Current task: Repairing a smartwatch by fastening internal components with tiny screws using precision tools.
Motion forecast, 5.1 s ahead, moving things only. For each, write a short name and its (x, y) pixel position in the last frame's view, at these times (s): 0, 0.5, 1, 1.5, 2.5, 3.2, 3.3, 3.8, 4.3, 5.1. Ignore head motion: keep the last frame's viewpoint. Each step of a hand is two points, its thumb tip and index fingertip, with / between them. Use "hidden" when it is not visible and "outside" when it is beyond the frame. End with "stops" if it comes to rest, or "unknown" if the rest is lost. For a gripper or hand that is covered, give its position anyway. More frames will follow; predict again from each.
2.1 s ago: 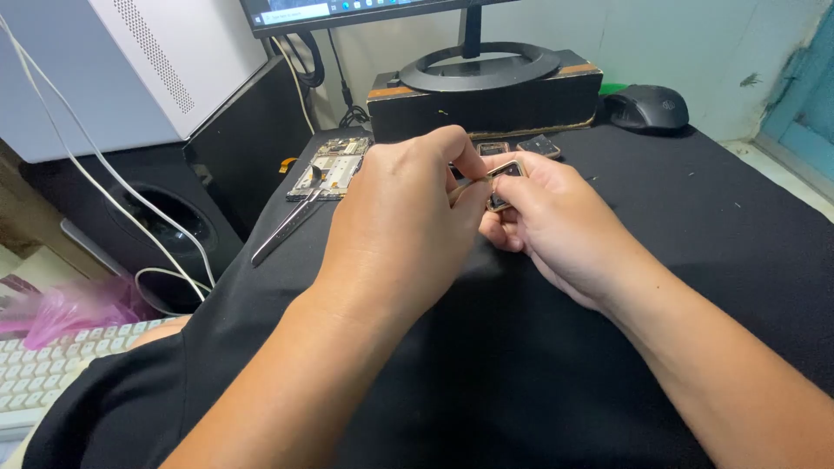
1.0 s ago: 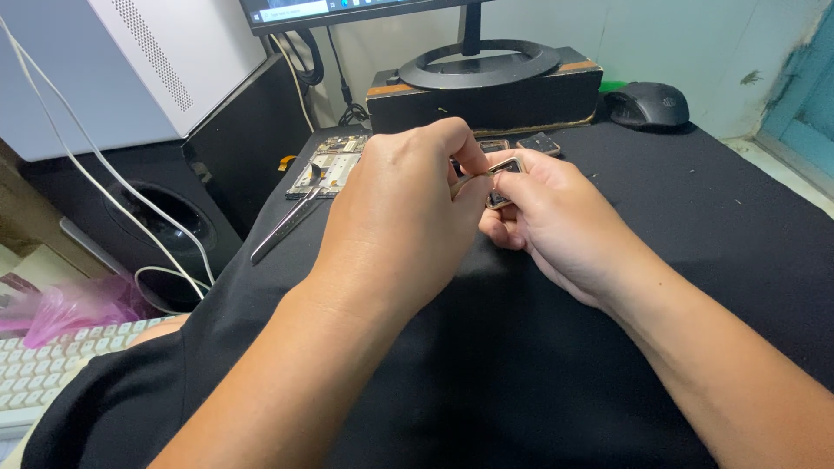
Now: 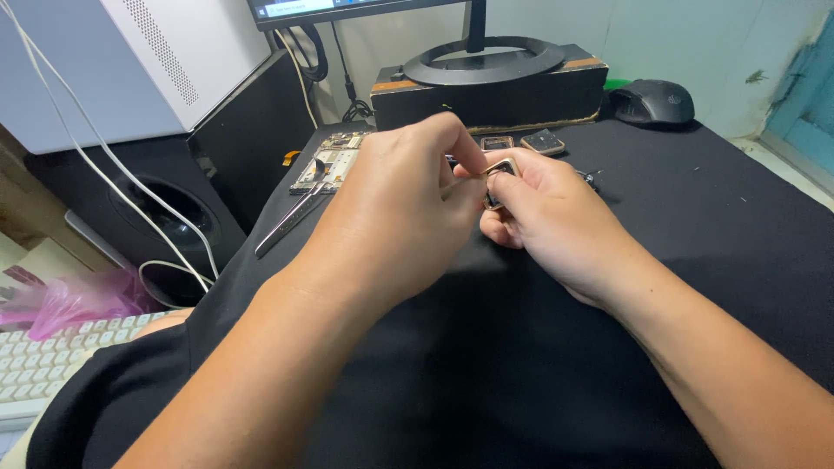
brass precision screwdriver: (451, 186) (452, 189) hidden hidden (474, 186) (476, 186) (472, 187) (452, 188) hidden hidden
left hand: (468, 184)/(478, 183) (478, 183)/(471, 177) (469, 176)/(466, 174) (468, 183)/(474, 175) (450, 170)/(477, 174) (460, 171)/(473, 178) (472, 184)/(471, 175) (447, 183)/(453, 176) (353, 213)/(370, 212) (370, 203)/(390, 194)
right hand: (494, 183)/(454, 178) (490, 179)/(456, 177) (484, 177)/(456, 179) (489, 182)/(453, 181) (489, 180)/(462, 178) (493, 179)/(459, 176) (484, 179)/(457, 176) (491, 192)/(468, 160) (503, 178)/(476, 158) (515, 186)/(477, 154)

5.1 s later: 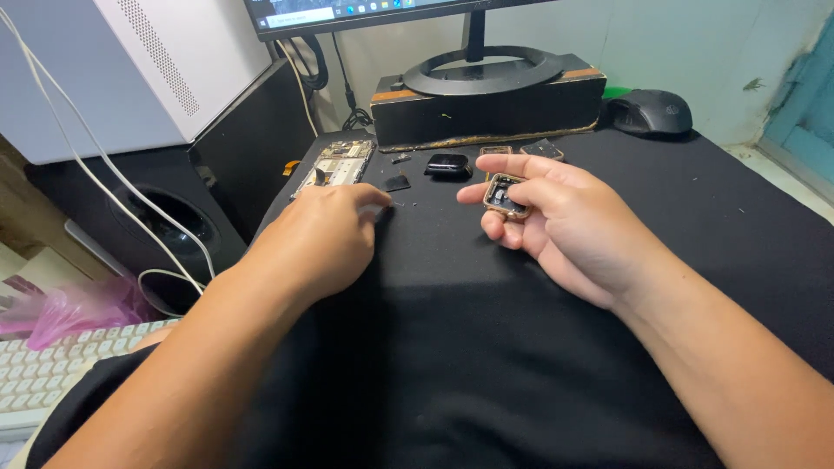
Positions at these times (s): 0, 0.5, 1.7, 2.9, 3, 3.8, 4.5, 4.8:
brass precision screwdriver: hidden (420, 216) hidden (463, 218) hidden hidden (472, 221) hidden
left hand: (369, 214)/(390, 204) (457, 201)/(463, 210) (468, 219)/(469, 220) (472, 232)/(474, 219) (457, 208)/(470, 221) (455, 215)/(468, 224) (449, 211)/(466, 214) (470, 225)/(465, 219)
right hand: (514, 197)/(476, 165) (485, 224)/(466, 165) (491, 221)/(451, 181) (500, 225)/(447, 198) (500, 224)/(448, 198) (498, 224)/(447, 190) (501, 228)/(448, 191) (498, 231)/(448, 197)

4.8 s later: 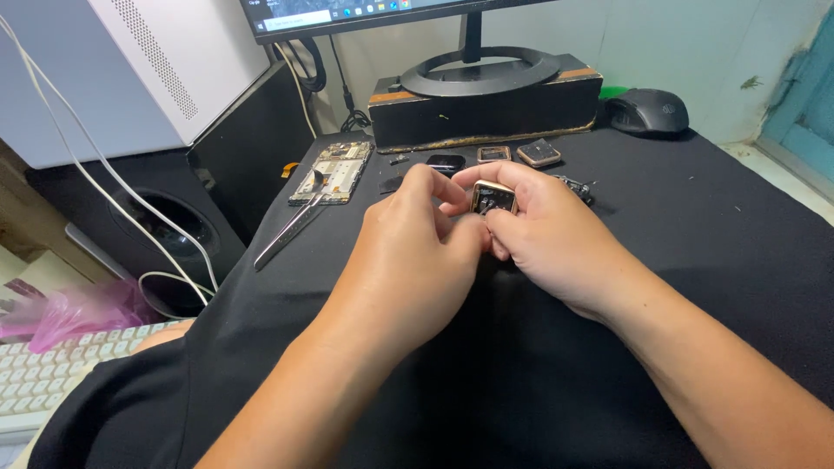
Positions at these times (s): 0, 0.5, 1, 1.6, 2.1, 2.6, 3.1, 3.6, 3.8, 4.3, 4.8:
brass precision screwdriver: hidden hidden hidden hidden hidden (452, 227) (467, 218) (469, 221) hidden hidden hidden
left hand: (469, 226)/(464, 219) (455, 222)/(462, 212) (464, 231)/(465, 217) (397, 214)/(413, 212) (378, 209)/(393, 196) (480, 225)/(480, 231) (473, 227)/(477, 222) (475, 231)/(469, 218) (462, 219)/(475, 231) (458, 217)/(475, 237) (464, 225)/(479, 228)
right hand: (497, 231)/(447, 198) (504, 230)/(451, 190) (500, 226)/(453, 183) (497, 224)/(466, 171) (497, 223)/(469, 169) (498, 229)/(461, 174) (494, 227)/(454, 179) (503, 228)/(448, 191) stops

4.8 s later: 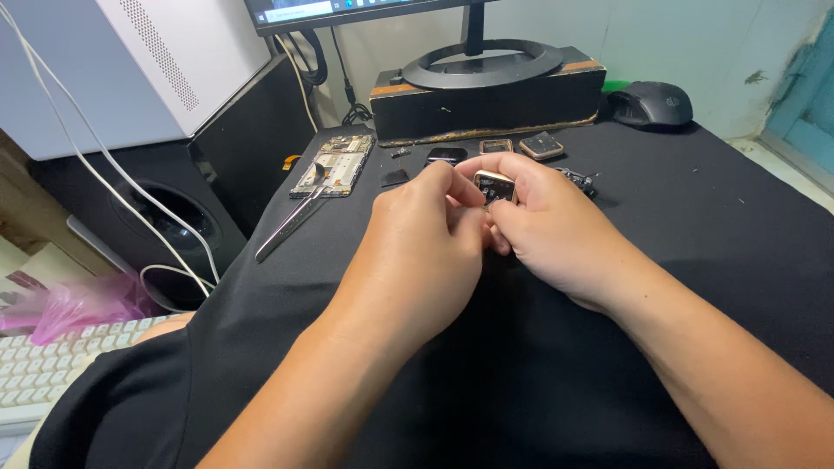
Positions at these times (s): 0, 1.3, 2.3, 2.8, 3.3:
brass precision screwdriver: hidden (468, 211) (477, 215) (477, 215) (449, 213)
left hand: (464, 216)/(479, 219) (469, 220)/(474, 214) (455, 202)/(474, 209) (453, 205)/(472, 208) (459, 212)/(471, 209)
right hand: (508, 219)/(449, 185) (503, 219)/(447, 185) (504, 218)/(452, 177) (505, 217)/(453, 178) (497, 217)/(455, 169)

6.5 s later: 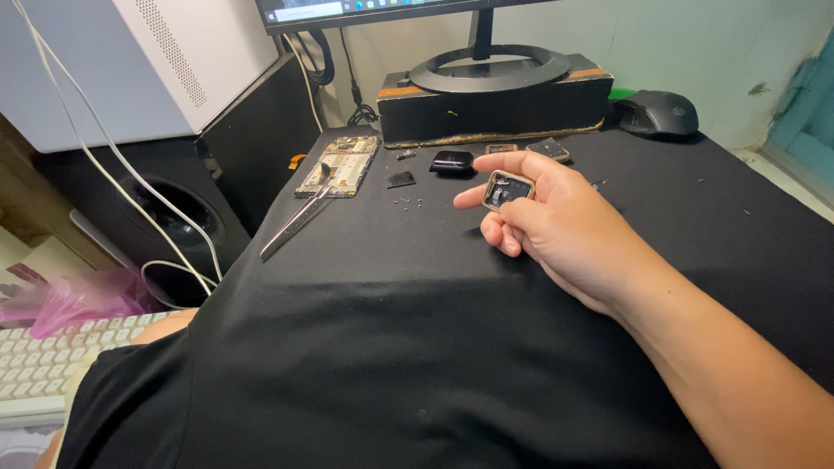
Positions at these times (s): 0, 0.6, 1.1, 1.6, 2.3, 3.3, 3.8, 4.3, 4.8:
open gold smartwatch case: (508, 193) (487, 213) (491, 227) (491, 227) (491, 227) (491, 227) (491, 227) (491, 227) (481, 219)
brass precision screwdriver: hidden hidden hidden (170, 262) (190, 271) (233, 273) (300, 262) (463, 207) (459, 195)
black computer mouse: (657, 115) (657, 115) (646, 108) (640, 116) (639, 115) (634, 116) (631, 115) (652, 122) (652, 122)
right hand: (504, 224)/(471, 169) (501, 215)/(462, 199) (622, 112)/(622, 96) (634, 125)/(619, 105) (635, 126)/(624, 98) (627, 126)/(618, 98) (628, 125)/(618, 101) (665, 57)/(642, 44) (543, 166)/(507, 160)

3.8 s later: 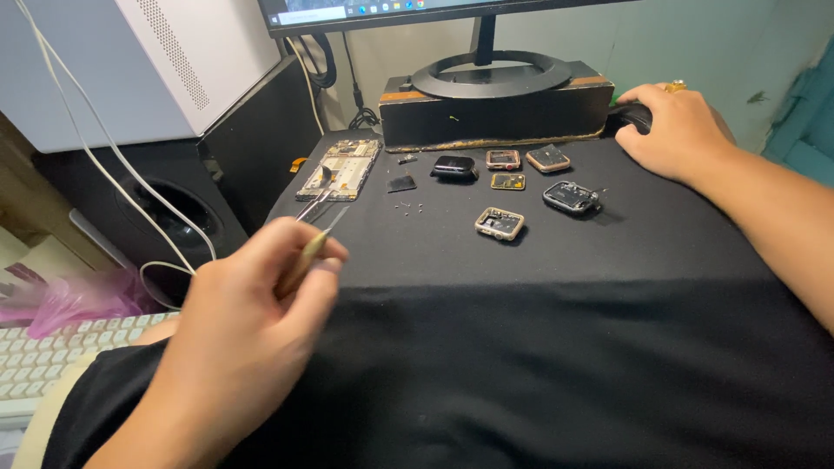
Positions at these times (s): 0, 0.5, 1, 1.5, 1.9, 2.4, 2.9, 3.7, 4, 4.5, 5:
open gold smartwatch case: (499, 224) (499, 224) (489, 216) (498, 188) (525, 196) stops
brass precision screwdriver: (309, 257) (469, 206) (465, 193) (460, 167) (471, 173) (461, 221) (467, 219) (473, 220) (463, 221) (461, 224) (494, 219)
black computer mouse: (635, 117) (657, 124) stops
left hand: (326, 275)/(339, 274) (515, 232)/(456, 224) (496, 225)/(457, 222) (501, 208)/(478, 199) (458, 181)/(457, 193) (497, 222)/(489, 217) (493, 221)/(513, 185) (490, 227)/(493, 218) (490, 212)/(518, 184) (490, 220)/(482, 224) (477, 206)/(479, 221)
right hand: (631, 128)/(621, 104) (669, 61)/(647, 48) (549, 166)/(513, 159) (505, 162)/(468, 177) (527, 155)/(482, 162) (525, 153)/(472, 172) (521, 153)/(475, 172) (517, 152)/(485, 175) (519, 154)/(469, 168) (515, 152)/(468, 174) (516, 155)/(486, 173)

